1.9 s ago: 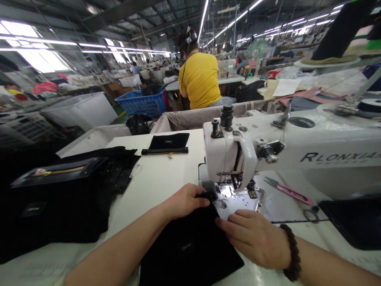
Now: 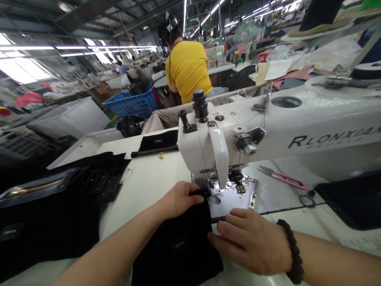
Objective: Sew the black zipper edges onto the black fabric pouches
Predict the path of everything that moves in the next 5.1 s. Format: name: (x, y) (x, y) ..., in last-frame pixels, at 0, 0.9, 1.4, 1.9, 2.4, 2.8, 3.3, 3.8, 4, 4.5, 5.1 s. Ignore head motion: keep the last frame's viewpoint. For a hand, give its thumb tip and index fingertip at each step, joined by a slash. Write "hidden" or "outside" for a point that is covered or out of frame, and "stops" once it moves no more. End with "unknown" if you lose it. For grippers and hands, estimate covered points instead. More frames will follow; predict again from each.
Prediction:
black fabric pouch with zipper edge: (179, 244) (180, 241) (181, 244) (186, 211) (189, 210) (190, 211) (187, 211) (187, 211) (188, 208) (187, 212) (188, 204)
right hand: (220, 244)/(211, 239) (223, 240)/(224, 248) (224, 237)/(228, 247) (221, 202)/(217, 207) (224, 207)/(224, 214) (221, 211)/(227, 221) (221, 215)/(224, 226) (222, 214)/(224, 224) (221, 211)/(222, 220) (220, 216)/(222, 224) (224, 204)/(222, 211)

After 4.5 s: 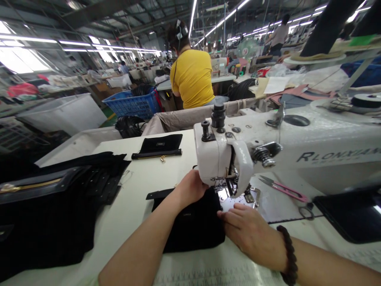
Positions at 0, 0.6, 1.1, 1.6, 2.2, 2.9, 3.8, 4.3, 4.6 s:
black fabric pouch with zipper edge: (189, 219) (190, 211) (186, 206) (186, 208) (185, 208) (185, 207) (184, 207) (185, 201) (184, 195)
left hand: (206, 182)/(212, 185) (204, 176)/(209, 180) (214, 213)/(213, 196) (202, 200)/(210, 202) (211, 219)/(218, 210) (216, 225)/(223, 223) (214, 231)/(219, 225) (212, 225)/(218, 218) (212, 213)/(217, 210)
right hand: (224, 224)/(225, 233) (227, 212)/(225, 220) (253, 229)/(242, 217) (227, 201)/(227, 201) (229, 230)/(229, 236) (229, 236)/(232, 240) (228, 238)/(236, 245) (227, 234)/(232, 236) (229, 236)/(224, 226)

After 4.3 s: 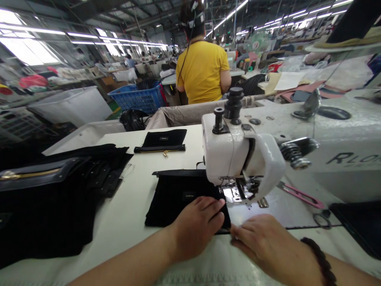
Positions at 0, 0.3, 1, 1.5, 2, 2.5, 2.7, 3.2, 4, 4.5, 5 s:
black fabric pouch with zipper edge: (188, 199) (187, 192) (188, 192) (187, 192) (187, 189) (188, 187) (187, 187) (187, 186) (188, 181) stops
left hand: (215, 226)/(222, 219) (216, 214)/(221, 211) (220, 220)/(226, 213) (219, 220)/(225, 215) (219, 215)/(225, 209) (220, 208)/(224, 204) (223, 208)/(225, 205) (218, 211)/(221, 208) (221, 205)/(221, 203) stops
right hand: (231, 237)/(237, 240) (233, 239)/(228, 228) (233, 238)/(229, 229) (233, 236)/(230, 230) (231, 230)/(229, 225) (230, 226)/(227, 217) (230, 225)/(229, 219) (231, 228)/(229, 222) (229, 223)/(228, 220) (231, 222)/(233, 225) (240, 212)/(230, 207)

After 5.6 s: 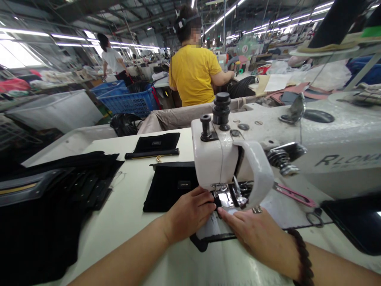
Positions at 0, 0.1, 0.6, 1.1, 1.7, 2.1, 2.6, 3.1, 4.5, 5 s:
black fabric pouch with zipper edge: (181, 186) (180, 185) (180, 183) (179, 182) (190, 242) (200, 251) (202, 249) (200, 251) (199, 255) (201, 261)
left hand: (216, 210)/(215, 210) (216, 208)/(215, 208) (213, 198)/(216, 197) (213, 197)/(216, 196) (181, 232)/(178, 210) (188, 231)/(180, 241) (193, 246)/(220, 214) (198, 252)/(222, 219) outside outside
right hand: (239, 224)/(219, 211) (239, 224)/(219, 210) (236, 223)/(221, 217) (238, 222)/(223, 216) (231, 233)/(225, 230) (228, 246)/(227, 240) (239, 248)/(229, 248) (237, 251)/(223, 243) outside outside

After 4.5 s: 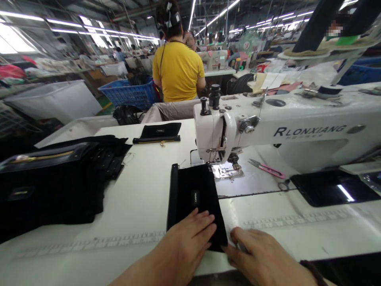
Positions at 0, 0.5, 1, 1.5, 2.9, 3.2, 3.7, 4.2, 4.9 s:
black fabric pouch with zipper edge: (195, 206) (196, 208) (196, 207) (197, 207) (196, 206) (195, 200) (194, 185) (193, 171) (189, 157)
left hand: (207, 244)/(218, 230) (208, 249)/(221, 237) (207, 254)/(220, 239) (209, 256)/(221, 243) (214, 262)/(222, 246) (210, 250)/(220, 237) (206, 223)/(216, 213) (204, 201)/(212, 194) (200, 181)/(208, 177)
right hand: (234, 252)/(229, 252) (234, 261)/(233, 265) (234, 265)/(231, 267) (235, 268)/(231, 266) (235, 260)/(227, 257) (233, 250)/(224, 244) (227, 228)/(222, 224) (222, 212)/(216, 200) (216, 184)/(212, 181)

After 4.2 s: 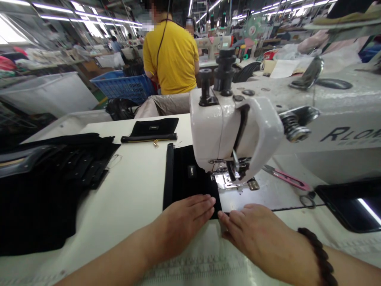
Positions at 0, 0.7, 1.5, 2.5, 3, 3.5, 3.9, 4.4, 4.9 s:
black fabric pouch with zipper edge: (191, 180) (187, 161) (185, 155) (180, 213) (180, 216) (184, 218) (182, 217) (181, 213) (181, 214)
left hand: (205, 222)/(215, 211) (200, 190)/(210, 185) (206, 180)/(210, 176) (205, 222)/(208, 194) (209, 224)/(216, 199) (218, 226)/(222, 203) (222, 228)/(220, 203) (218, 234)/(215, 202) (221, 234)/(219, 204)
right hand: (228, 235)/(221, 219) (221, 202)/(215, 192) (222, 203)/(217, 195) (224, 216)/(218, 209) (224, 217)/(220, 211) (234, 221)/(230, 223) (232, 221)/(227, 224) (232, 214)/(222, 214) (235, 216)/(225, 214)

